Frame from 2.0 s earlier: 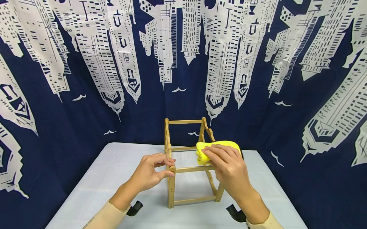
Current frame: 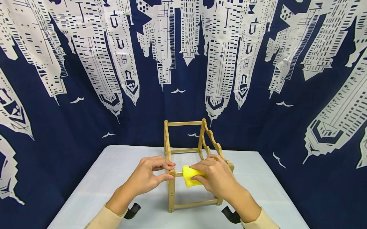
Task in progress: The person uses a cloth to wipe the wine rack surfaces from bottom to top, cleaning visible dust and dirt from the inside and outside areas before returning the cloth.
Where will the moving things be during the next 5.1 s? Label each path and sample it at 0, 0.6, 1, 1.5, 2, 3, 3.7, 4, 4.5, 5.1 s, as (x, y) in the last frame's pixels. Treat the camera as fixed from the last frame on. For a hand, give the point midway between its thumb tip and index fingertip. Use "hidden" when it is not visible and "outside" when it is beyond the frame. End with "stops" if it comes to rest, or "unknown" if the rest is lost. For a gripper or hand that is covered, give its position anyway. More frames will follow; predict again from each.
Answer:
wooden wine rack: (194, 163) (194, 164) (193, 165) (184, 163) stops
yellow cloth with black trim: (197, 175) (226, 167) (242, 167) (240, 178) (230, 186) (213, 194) (211, 211) (210, 212) (211, 207) (215, 187)
left hand: (178, 175) (177, 176) (174, 175) (161, 168) (192, 167) (217, 168) stops
right hand: (196, 173) (231, 169) (249, 162) (247, 171) (234, 175) (217, 185) (213, 204) (210, 203) (214, 198) (221, 179)

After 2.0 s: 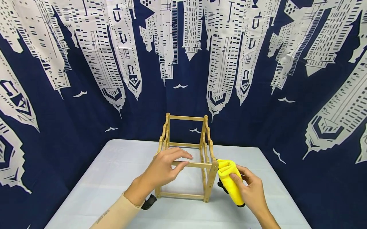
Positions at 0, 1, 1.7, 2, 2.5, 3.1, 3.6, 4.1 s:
yellow cloth with black trim: (231, 181) (214, 188) (211, 204) (210, 205) (211, 200) (215, 181) (230, 178) (237, 179)
left hand: (194, 161) (218, 162) (219, 163) (218, 162) (218, 162) (218, 162) (220, 164) (221, 163)
right hand: (235, 169) (218, 179) (214, 198) (210, 196) (215, 192) (221, 173) (237, 174) (244, 173)

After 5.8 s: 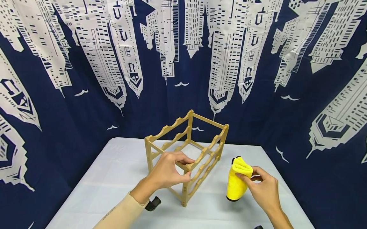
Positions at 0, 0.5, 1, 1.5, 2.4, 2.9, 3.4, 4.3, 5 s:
wooden wine rack: (187, 156) (193, 156) (194, 156) (197, 155) (209, 156) stops
yellow cloth with black trim: (239, 179) (233, 180) (231, 182) (227, 185) (203, 189) (185, 188) (180, 190) (194, 189) (211, 189)
left hand: (196, 169) (186, 166) (184, 163) (181, 160) (181, 155) stops
right hand: (246, 173) (240, 173) (238, 175) (232, 178) (206, 185) (187, 183) (180, 187) (195, 187) (211, 186)

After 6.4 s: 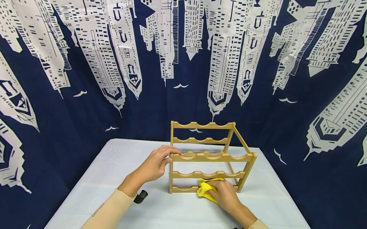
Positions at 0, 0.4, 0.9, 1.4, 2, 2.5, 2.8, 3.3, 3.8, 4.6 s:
yellow cloth with black trim: (209, 190) (203, 189) (207, 184) (200, 176) (182, 173) (180, 176) (182, 178) (191, 176) (202, 176) (229, 174)
right hand: (209, 188) (205, 186) (210, 176) (199, 172) (184, 168) (180, 173) (180, 176) (190, 178) (202, 175) (231, 174)

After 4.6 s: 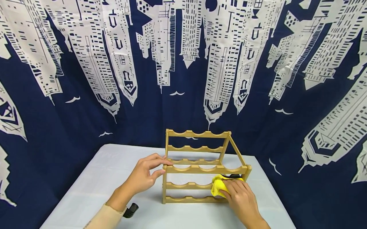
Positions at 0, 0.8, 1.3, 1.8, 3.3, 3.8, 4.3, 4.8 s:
yellow cloth with black trim: (224, 186) (224, 186) (232, 183) (233, 170) (176, 170) (177, 170) (185, 169) (187, 170)
right hand: (226, 185) (226, 184) (239, 179) (240, 165) (172, 168) (174, 170) (181, 172) (186, 168)

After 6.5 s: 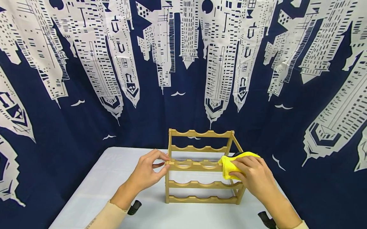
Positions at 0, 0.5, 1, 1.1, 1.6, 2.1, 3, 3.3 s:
wooden wine rack: (206, 167) (206, 166) (206, 165) (206, 165) (203, 164) (201, 165) (201, 161) (201, 160)
yellow cloth with black trim: (236, 165) (248, 164) (250, 164) (253, 164) (260, 163) (254, 165) (204, 167) (197, 167)
right hand: (233, 168) (249, 165) (256, 162) (258, 160) (267, 158) (256, 156) (203, 161) (196, 165)

